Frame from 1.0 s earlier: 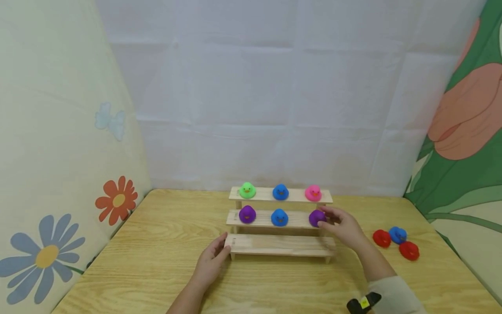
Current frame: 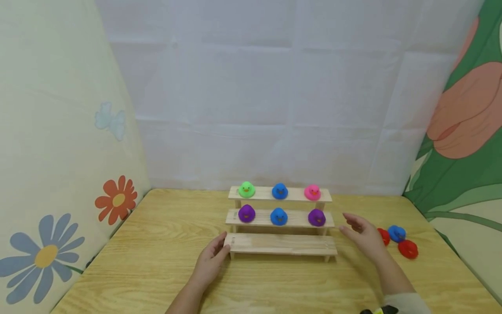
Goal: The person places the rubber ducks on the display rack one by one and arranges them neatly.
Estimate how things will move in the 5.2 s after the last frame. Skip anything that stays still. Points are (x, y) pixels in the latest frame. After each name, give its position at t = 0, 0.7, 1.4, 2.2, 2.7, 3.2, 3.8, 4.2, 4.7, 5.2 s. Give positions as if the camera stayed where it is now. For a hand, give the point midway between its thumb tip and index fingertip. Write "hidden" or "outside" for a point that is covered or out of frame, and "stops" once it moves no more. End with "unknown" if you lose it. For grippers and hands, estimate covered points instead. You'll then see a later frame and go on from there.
red rubber duck: (383, 236) (383, 236) (383, 236) (380, 236) (378, 238) (377, 238) (375, 237) (366, 237) (352, 239) (339, 243)
right hand: (324, 218) (347, 222) (357, 226) (358, 228) (357, 229) (357, 230) (355, 231) (346, 231) (332, 234) (319, 238)

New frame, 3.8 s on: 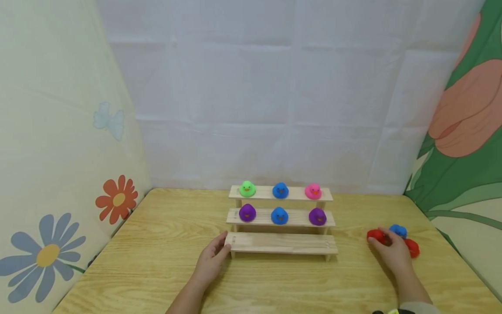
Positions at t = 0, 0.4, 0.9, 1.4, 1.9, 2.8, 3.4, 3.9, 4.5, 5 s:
red rubber duck: (376, 236) (367, 236) (352, 239) (339, 242) (323, 246) (291, 246) (273, 243) (262, 241) (252, 241) (248, 240)
right hand: (355, 230) (347, 230) (333, 234) (320, 237) (303, 242) (272, 243) (253, 240) (243, 238) (232, 237) (228, 237)

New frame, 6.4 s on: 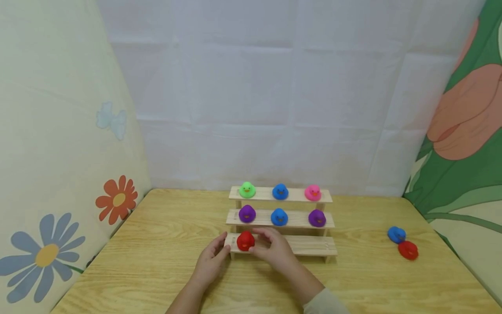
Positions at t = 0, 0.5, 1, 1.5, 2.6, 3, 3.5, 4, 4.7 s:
right hand: (234, 237) (249, 238) (271, 239) (298, 238) (360, 227) (372, 226) (378, 224) (381, 227) (377, 228)

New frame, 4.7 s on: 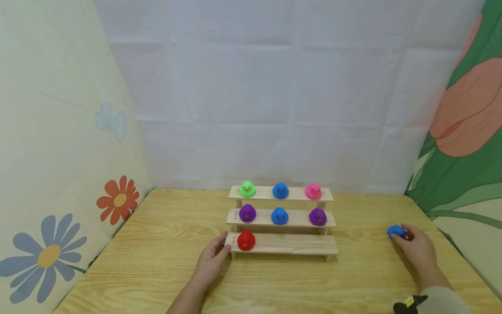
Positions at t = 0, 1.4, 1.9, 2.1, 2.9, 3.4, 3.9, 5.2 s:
blue rubber duck: (396, 232) (390, 222) (381, 215) (377, 215) (360, 218) (348, 222) (331, 227) (291, 240)
right hand: (379, 227) (371, 218) (361, 212) (357, 212) (341, 214) (329, 218) (311, 224) (272, 238)

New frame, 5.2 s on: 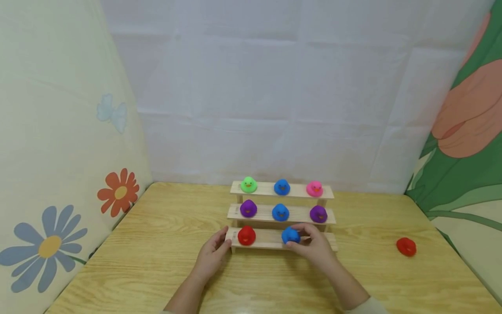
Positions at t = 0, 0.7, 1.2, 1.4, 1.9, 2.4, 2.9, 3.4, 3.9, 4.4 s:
blue rubber duck: (291, 236) (282, 238) stops
right hand: (272, 234) (263, 237) (261, 238) (261, 237) (261, 236) (273, 234) (298, 233) (331, 232) (363, 232) (386, 233)

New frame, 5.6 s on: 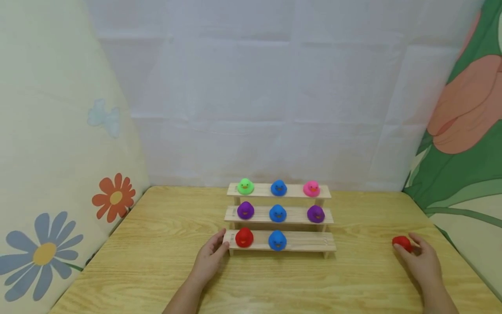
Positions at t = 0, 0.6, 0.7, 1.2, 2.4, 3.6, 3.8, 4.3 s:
red rubber duck: (402, 244) (401, 244) (401, 244) (398, 243) (356, 239) (320, 240) stops
right hand: (383, 235) (382, 237) (382, 237) (377, 236) (337, 234) (301, 236) stops

